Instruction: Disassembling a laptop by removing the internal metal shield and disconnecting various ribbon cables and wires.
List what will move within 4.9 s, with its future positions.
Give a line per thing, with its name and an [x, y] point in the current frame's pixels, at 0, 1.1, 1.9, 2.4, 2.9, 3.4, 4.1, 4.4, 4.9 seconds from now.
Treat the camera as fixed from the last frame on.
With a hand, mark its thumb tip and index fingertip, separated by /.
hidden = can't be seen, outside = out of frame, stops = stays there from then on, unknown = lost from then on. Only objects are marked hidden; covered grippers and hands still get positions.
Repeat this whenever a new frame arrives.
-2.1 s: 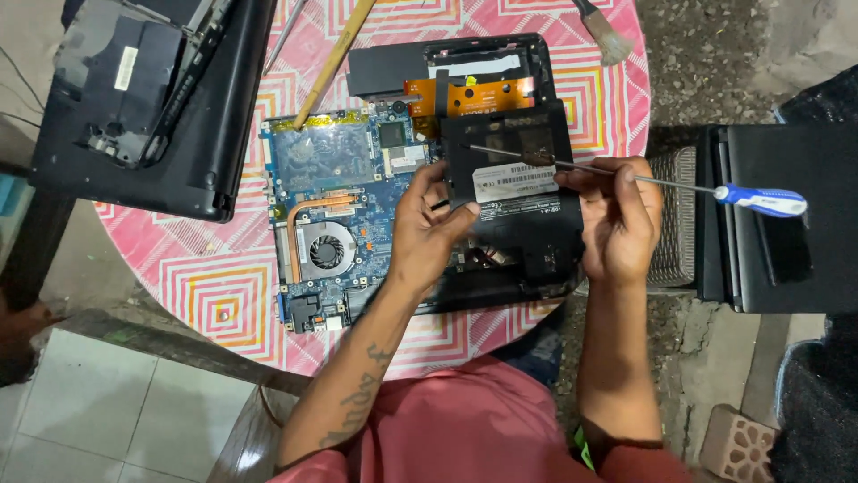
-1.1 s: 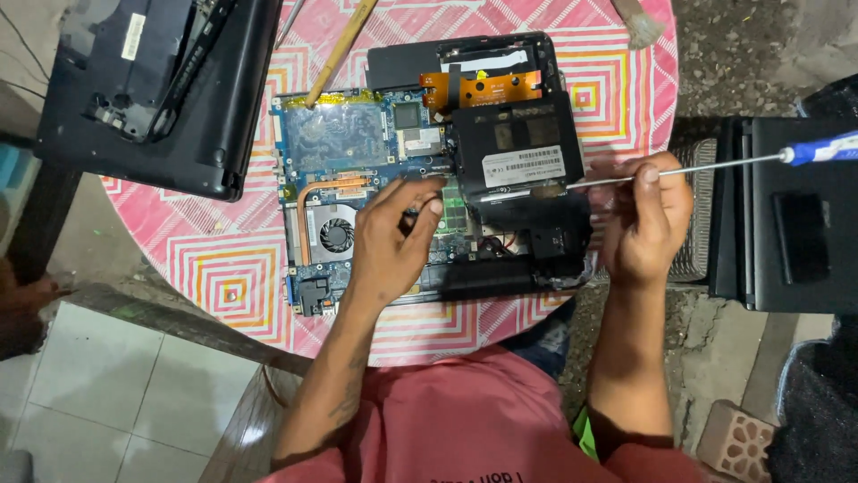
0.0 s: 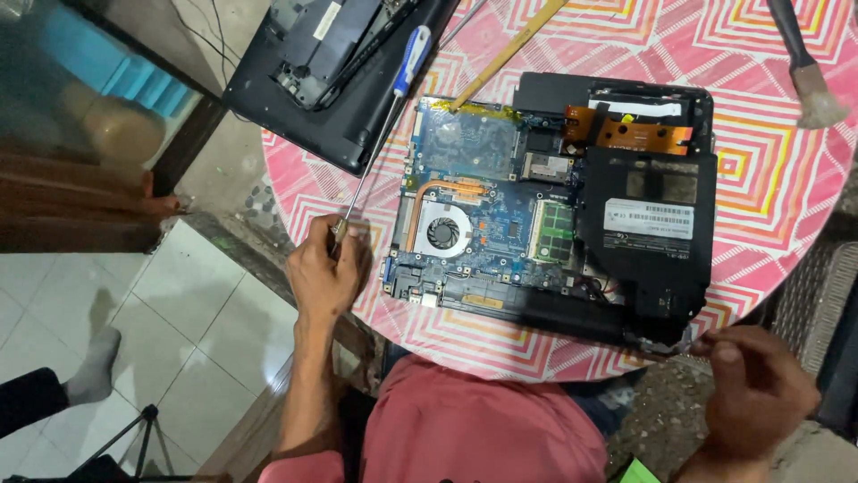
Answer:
blue-handled screwdriver: [379, 141] hidden hidden [398, 175] stops
clear-handled screwdriver: [463, 21] [463, 21] [576, 247] [661, 414] [627, 397] [627, 413] [625, 418] [623, 416] [614, 417]
left hand: [350, 234]/[339, 223] [447, 57]/[445, 35] unknown
right hand: [725, 343]/[723, 339] [769, 283]/[739, 282] [789, 288]/[753, 288] [583, 346]/[599, 320] [586, 346]/[607, 360] [549, 325]/[550, 323] [580, 317]/[583, 319] [581, 319]/[584, 311] [581, 307]/[585, 310]

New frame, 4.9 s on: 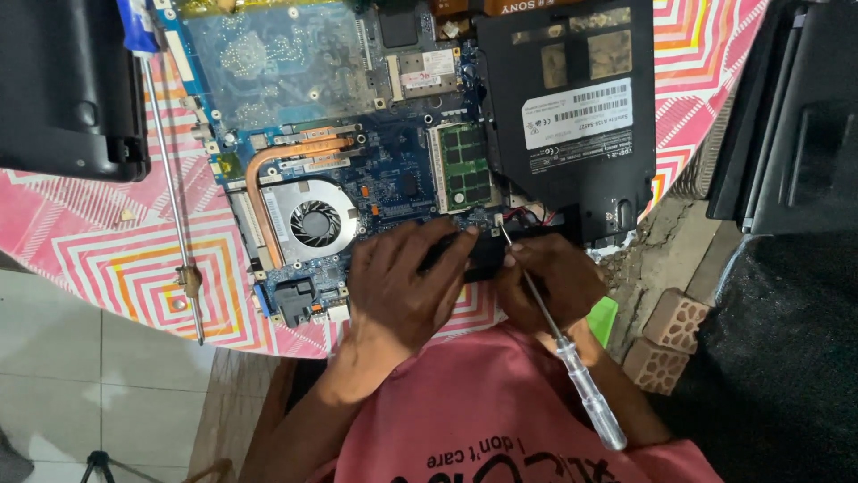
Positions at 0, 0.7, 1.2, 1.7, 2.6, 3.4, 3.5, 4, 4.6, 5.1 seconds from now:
clear-handled screwdriver: [563, 342] [564, 339] [563, 341] [587, 348] [577, 355] [584, 339] [581, 338] [529, 296] [533, 273] [526, 271]
left hand: [466, 258]/[470, 235] [465, 252]/[473, 232] [453, 260]/[472, 235] [452, 258]/[469, 235] [448, 249]/[467, 236] [444, 245]/[458, 237] [444, 244]/[458, 237] [449, 243]/[461, 235] [443, 244]/[458, 235] [441, 244]/[457, 237]
right hand: [508, 254]/[510, 249] [508, 253]/[510, 253] [514, 259]/[515, 255] [513, 257]/[512, 249] [513, 251]/[508, 254] [534, 240]/[535, 243] [533, 238]/[534, 241] [525, 232]/[526, 223] [532, 229]/[527, 217] [523, 234]/[533, 219]

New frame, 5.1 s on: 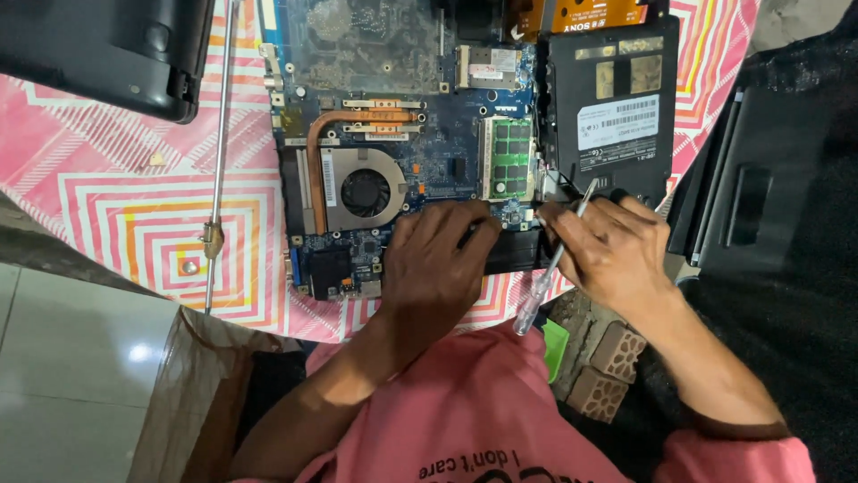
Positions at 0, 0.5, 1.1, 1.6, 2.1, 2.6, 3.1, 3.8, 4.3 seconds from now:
clear-handled screwdriver: [554, 263] [620, 341] [557, 342] [552, 335] [544, 336] [556, 341] [582, 335] [607, 329] [602, 328]
left hand: [485, 226]/[501, 220] [482, 224]/[500, 220] [497, 239]/[504, 233] [496, 239]/[509, 242] [495, 233]/[511, 233] [492, 230]/[508, 231] [497, 237]/[508, 229] [512, 230]/[515, 226] [511, 227]/[510, 223]
right hand: [551, 230]/[556, 220] [564, 259]/[554, 230] [528, 264]/[535, 271] [537, 266]/[541, 268] [533, 267]/[534, 269] [544, 267]/[545, 272] [553, 256]/[556, 255] [562, 245]/[550, 240] [553, 247]/[546, 247]

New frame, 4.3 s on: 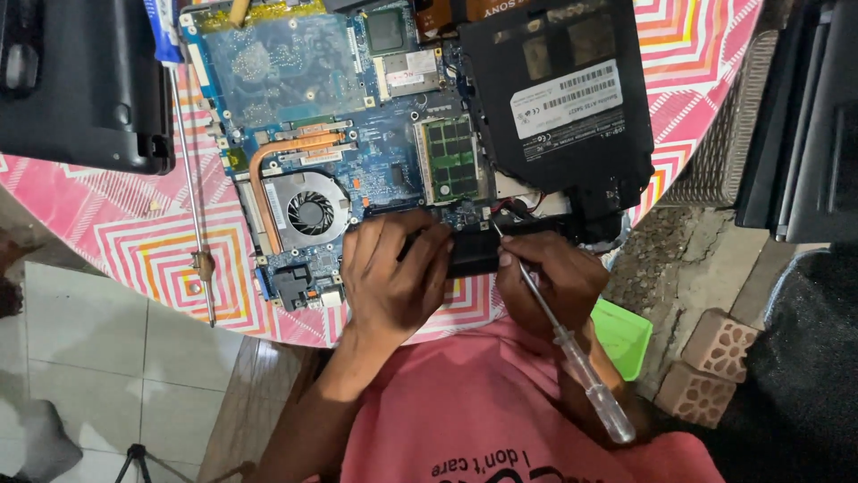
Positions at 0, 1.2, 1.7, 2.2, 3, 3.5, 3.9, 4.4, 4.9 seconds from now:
clear-handled screwdriver: [563, 335] [583, 334] [546, 341] [551, 346] [504, 303] [494, 282] [483, 282] [484, 284] [647, 149]
left hand: [446, 236]/[447, 231] [438, 238]/[443, 233] [436, 235]/[438, 225] [442, 235]/[440, 231] [444, 242]/[442, 230] [444, 241]/[445, 232] [440, 239]/[442, 233] [445, 240]/[443, 230] [471, 228]/[465, 187]
right hand: [505, 249]/[500, 249] [496, 245]/[495, 237] [490, 254]/[490, 251] [499, 267]/[501, 261] [519, 222]/[523, 219] [525, 213]/[508, 215] [506, 203]/[510, 215] [510, 216]/[508, 217] [627, 150]/[646, 142]

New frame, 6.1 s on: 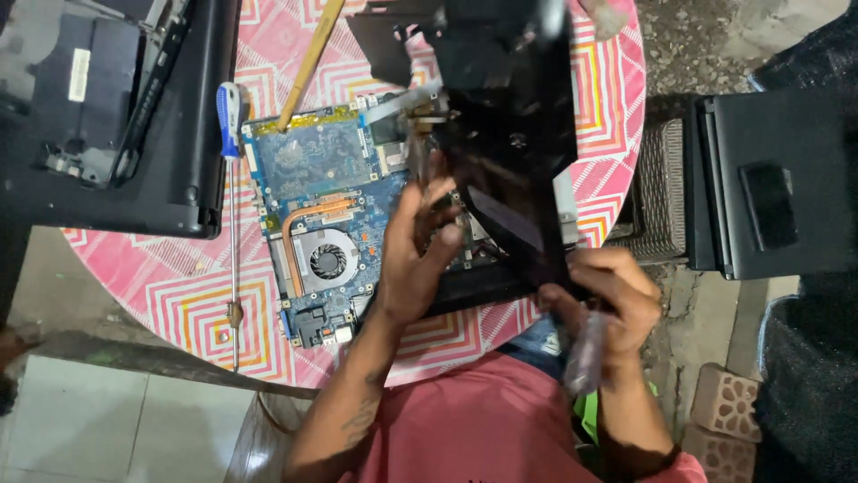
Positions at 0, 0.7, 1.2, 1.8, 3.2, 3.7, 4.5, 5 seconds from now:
clear-handled screwdriver: [587, 342] [504, 368] [445, 390] [612, 250] [501, 295] [475, 268] [424, 304] [427, 323]
black laptop cover panel: [503, 148] [419, 176] [361, 205] [355, 202] [373, 211] [372, 212] [384, 213] [390, 219]
left hand: [458, 234]/[436, 165] [454, 300]/[433, 193] [397, 276]/[398, 251] [377, 265]/[369, 239] [393, 257]/[375, 237] [394, 265]/[377, 239] [386, 274]/[374, 232] [391, 264]/[383, 239]
right hand: [537, 288]/[561, 273] [485, 305]/[489, 288] [443, 357]/[439, 327] [585, 277]/[558, 264] [481, 303]/[472, 282] [480, 302]/[479, 292] [470, 303]/[442, 290] [467, 309]/[468, 306]

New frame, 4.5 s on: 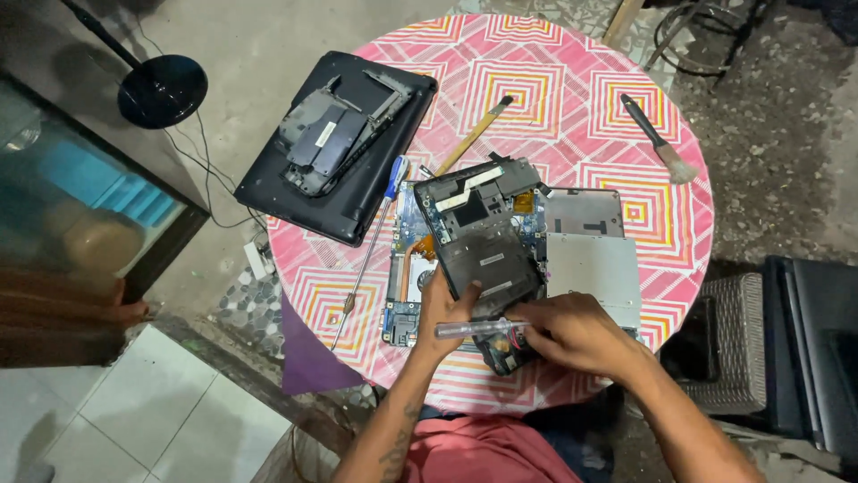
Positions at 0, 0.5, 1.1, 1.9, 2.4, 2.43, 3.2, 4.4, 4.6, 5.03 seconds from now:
clear-handled screwdriver: [496, 326] [496, 332] [500, 346] [502, 320] [572, 265] [574, 261] [530, 318] [639, 281] [637, 283] [635, 289]
black laptop cover panel: [485, 248] [491, 248] [494, 245] [481, 237] [492, 222] [495, 223] [518, 226] [528, 69] [547, 78] [556, 91]
left hand: [475, 289]/[474, 259] [480, 287]/[479, 268] [476, 287]/[477, 264] [475, 280]/[468, 268] [477, 269]/[471, 264] [478, 269]/[472, 264] [493, 275]/[489, 269] [521, 81]/[513, 75] [539, 97]/[537, 100] [475, 104]/[486, 107]
right hand: [533, 336]/[513, 320] [531, 331]/[532, 327] [533, 345]/[524, 335] [531, 309]/[523, 309] [585, 286]/[587, 286] [586, 281]/[587, 282] [557, 321]/[570, 309] [651, 317]/[654, 308] [650, 320]/[653, 311] [648, 314]/[647, 311]

